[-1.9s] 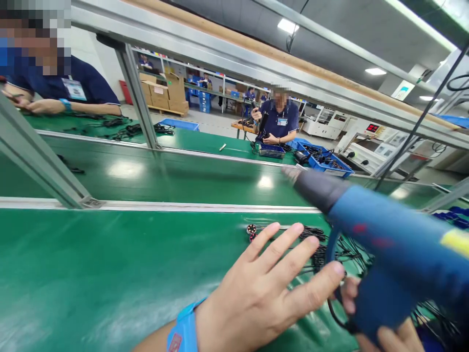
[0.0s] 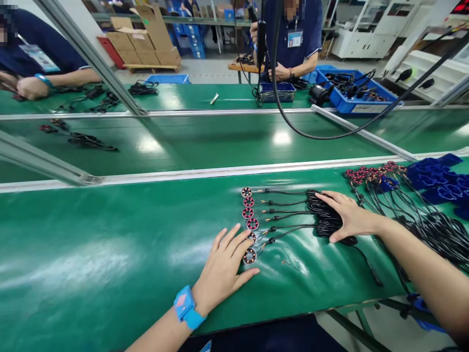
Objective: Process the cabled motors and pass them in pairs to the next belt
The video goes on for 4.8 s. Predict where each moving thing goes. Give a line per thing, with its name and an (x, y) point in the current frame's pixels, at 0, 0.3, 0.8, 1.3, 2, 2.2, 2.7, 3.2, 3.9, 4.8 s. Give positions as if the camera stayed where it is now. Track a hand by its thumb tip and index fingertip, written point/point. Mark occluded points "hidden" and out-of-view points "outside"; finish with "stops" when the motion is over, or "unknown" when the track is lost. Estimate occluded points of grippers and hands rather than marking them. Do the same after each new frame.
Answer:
bunch of cabled motors: (319, 215) (319, 221) (328, 229) (337, 231) (359, 250) (379, 245) (394, 244) (397, 246) (397, 246) hidden
blue plastic motor housing: hidden hidden hidden hidden hidden hidden hidden (444, 196) (250, 230) (248, 237)
left hand: (256, 267)/(253, 242) (251, 259)/(249, 245) (247, 245)/(250, 233) (259, 221)/(265, 211) (279, 216)/(291, 203) (303, 207)/(319, 195) (309, 245)/(326, 234) (294, 300)/(303, 283) (253, 236)/(256, 216) (254, 253)/(250, 213)
right hand: (328, 239)/(316, 195) (335, 244)/(322, 204) (342, 262)/(338, 224) (352, 264)/(345, 232) (375, 289)/(373, 259) (386, 276)/(396, 254) (420, 253)/(422, 245) (432, 200)/(436, 197) (262, 231)/(255, 222) (265, 234)/(258, 230)

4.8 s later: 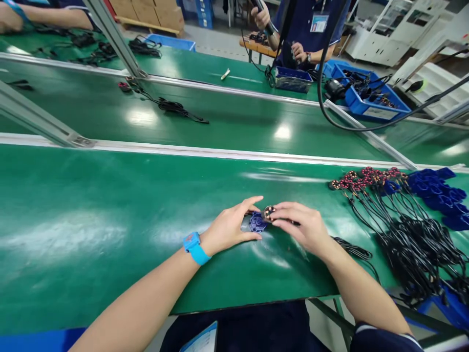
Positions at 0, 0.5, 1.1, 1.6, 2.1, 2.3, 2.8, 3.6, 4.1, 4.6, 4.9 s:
single motor with black cable: (322, 238) (318, 239) (319, 238) (322, 236) (321, 238) (314, 238) (313, 239) (312, 237) (315, 238) (314, 238) (310, 237)
left hand: (261, 239)/(261, 198) (265, 240)/(261, 205) (267, 237)/(262, 227) (266, 241)/(260, 230) (264, 233)/(257, 219) (263, 232)/(254, 219) (260, 227)/(254, 220) (263, 227)/(256, 216) (256, 228)/(266, 213) (258, 227)/(257, 205) (254, 230)/(248, 201)
right hand: (277, 220)/(270, 215) (270, 230)/(263, 225) (267, 234)/(265, 220) (282, 223)/(275, 217) (274, 220)/(270, 216) (268, 224)/(264, 220) (269, 231)/(260, 226) (261, 228)/(255, 217) (262, 226)/(265, 216) (259, 226)/(266, 217) (259, 224)/(255, 211)

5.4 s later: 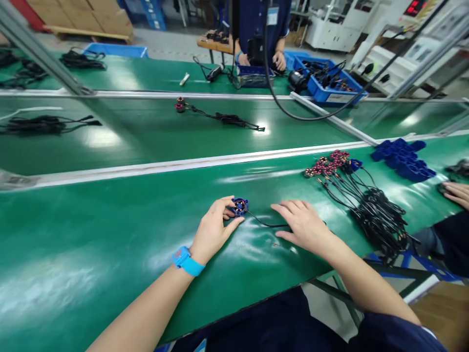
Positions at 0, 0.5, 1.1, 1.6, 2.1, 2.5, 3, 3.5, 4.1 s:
blue plastic motor housing: (240, 206) (290, 177) (334, 169) stops
single motor with black cable: (286, 225) (332, 215) (378, 193) hidden hidden hidden hidden hidden hidden
pair of motors with black cables: (225, 118) (225, 118) (225, 118) (225, 118) (256, 120) (264, 125) (302, 166) (313, 171) (313, 190)
left hand: (241, 217)/(235, 206) (292, 187)/(291, 180) (335, 183)/(335, 165) (303, 240)/(304, 230) (301, 228)/(301, 225) (305, 240)/(304, 230) (273, 164)/(275, 151) (277, 143)/(275, 139) (249, 212)/(247, 196)
right hand: (277, 231)/(274, 209) (339, 221)/(349, 222) (383, 196)/(390, 201) (276, 135)/(271, 126) (265, 123)/(265, 117) (268, 131)/(276, 128) (317, 173)/(322, 173) (334, 174)/(338, 176) (341, 186)/(345, 182)

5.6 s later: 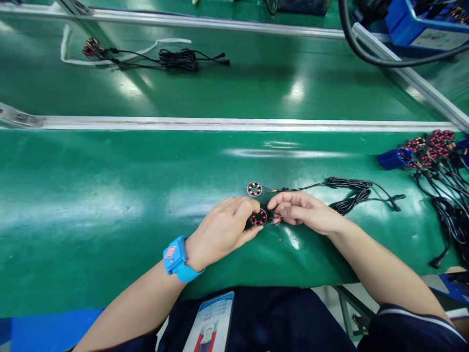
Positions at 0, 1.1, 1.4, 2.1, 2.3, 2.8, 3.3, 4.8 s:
pair of motors with black cables: (330, 196) (326, 194) (326, 192) (329, 194) (316, 206) stops
pair of motors with black cables: (167, 60) (167, 60) (167, 60) (167, 60) (167, 60) (167, 60) (232, 54) (285, 62)
thin white strip: (110, 63) (110, 63) (110, 63) (110, 63) (110, 63) (110, 63) (110, 63) (223, 22)
left hand: (261, 224)/(258, 214) (258, 200)/(258, 190) (259, 206)/(258, 201) (251, 222)/(252, 219) (233, 195)/(232, 194) (237, 213)/(231, 217) (229, 199)/(226, 210) (215, 61)/(217, 43)
right hand: (279, 216)/(269, 209) (268, 197)/(268, 198) (270, 191)/(263, 187) (290, 174)/(286, 171) (296, 169)/(293, 168) (270, 136)/(267, 128) (255, 72)/(259, 51) (306, 100)/(304, 91)

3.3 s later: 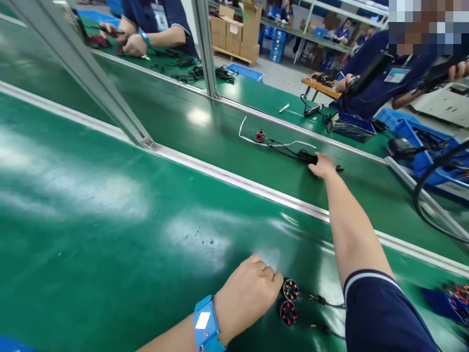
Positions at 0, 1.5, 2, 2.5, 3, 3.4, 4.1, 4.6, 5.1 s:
pair of motors with black cables: (303, 155) (349, 189) (369, 215) (410, 301) (403, 302) (404, 303) (415, 304) (395, 292) (400, 294)
thin white strip: (270, 146) (318, 152) (327, 203) stops
left hand: (271, 278)/(269, 293) (288, 154)/(292, 144) (285, 173)/(288, 160) (300, 265)/(299, 243) (297, 275)/(293, 268) (300, 279)/(304, 265) (305, 268)/(301, 258) (297, 252)/(308, 239) (302, 257)/(312, 245)
right hand: (310, 165)/(315, 153) (358, 211)/(354, 200) (375, 238)/(370, 221) (412, 307)/(406, 289) (308, 279)/(303, 258) (312, 275)/(311, 278) (339, 266)/(328, 256) (308, 258)/(305, 245) (318, 250)/(315, 252)

